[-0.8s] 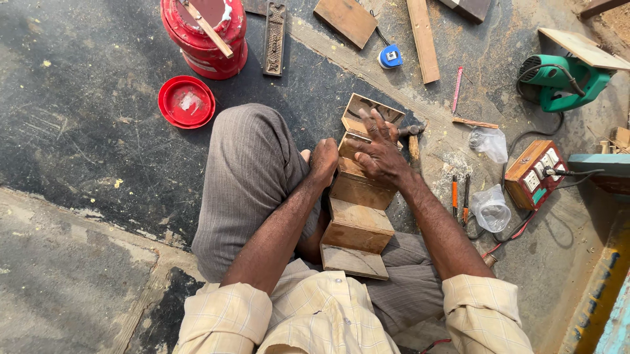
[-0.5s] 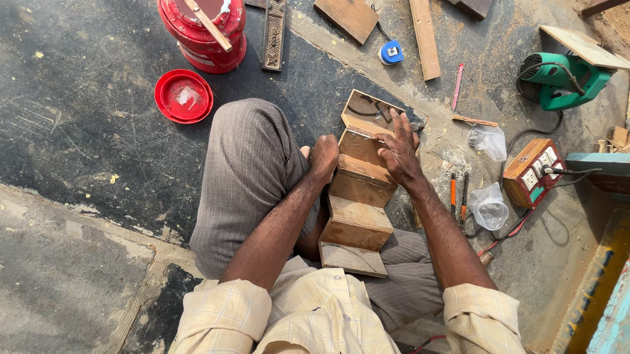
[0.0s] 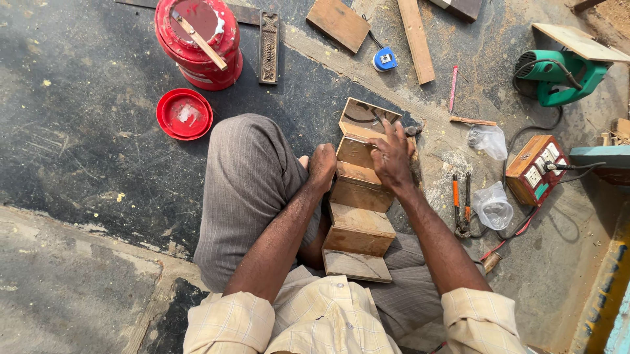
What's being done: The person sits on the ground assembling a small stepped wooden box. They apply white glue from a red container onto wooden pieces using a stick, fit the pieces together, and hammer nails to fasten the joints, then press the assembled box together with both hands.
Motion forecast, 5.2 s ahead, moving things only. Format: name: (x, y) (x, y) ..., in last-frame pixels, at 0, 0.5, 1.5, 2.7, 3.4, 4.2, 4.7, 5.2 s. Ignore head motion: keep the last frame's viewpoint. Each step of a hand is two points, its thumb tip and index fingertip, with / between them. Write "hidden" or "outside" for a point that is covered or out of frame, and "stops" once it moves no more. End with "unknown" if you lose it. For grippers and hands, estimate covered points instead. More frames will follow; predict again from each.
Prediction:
stepped wooden box: (361, 192) (349, 202) (338, 196) (356, 195) stops
thin wood sliver: hidden hidden hidden (384, 156) (356, 144) (388, 154) (409, 161) (355, 144)
left hand: (329, 140)/(337, 146) (319, 153)/(325, 158) (313, 173)/(313, 166) (330, 145)/(329, 142) (336, 156)/(335, 150) stops
right hand: (373, 154)/(368, 142) (383, 180)/(382, 165) (451, 91)/(458, 86) (380, 164)/(380, 161) (357, 152)/(360, 146) (392, 161)/(393, 156) (410, 164)/(412, 161) (357, 149)/(357, 144)

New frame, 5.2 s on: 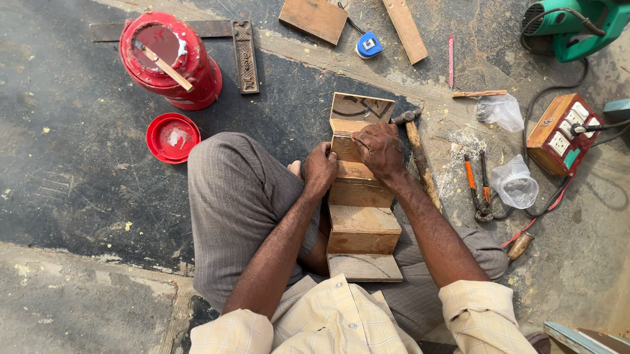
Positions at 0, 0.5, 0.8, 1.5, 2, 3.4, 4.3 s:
thin wood sliver: (349, 137) (346, 138) (343, 137) (371, 141) hidden (434, 152) (434, 152)
right hand: (354, 141)/(354, 135) (351, 139)/(352, 135) (347, 141)/(351, 136) (382, 148)/(383, 144) (442, 172)/(439, 150) (377, 155)/(385, 144) (332, 147)/(336, 154)

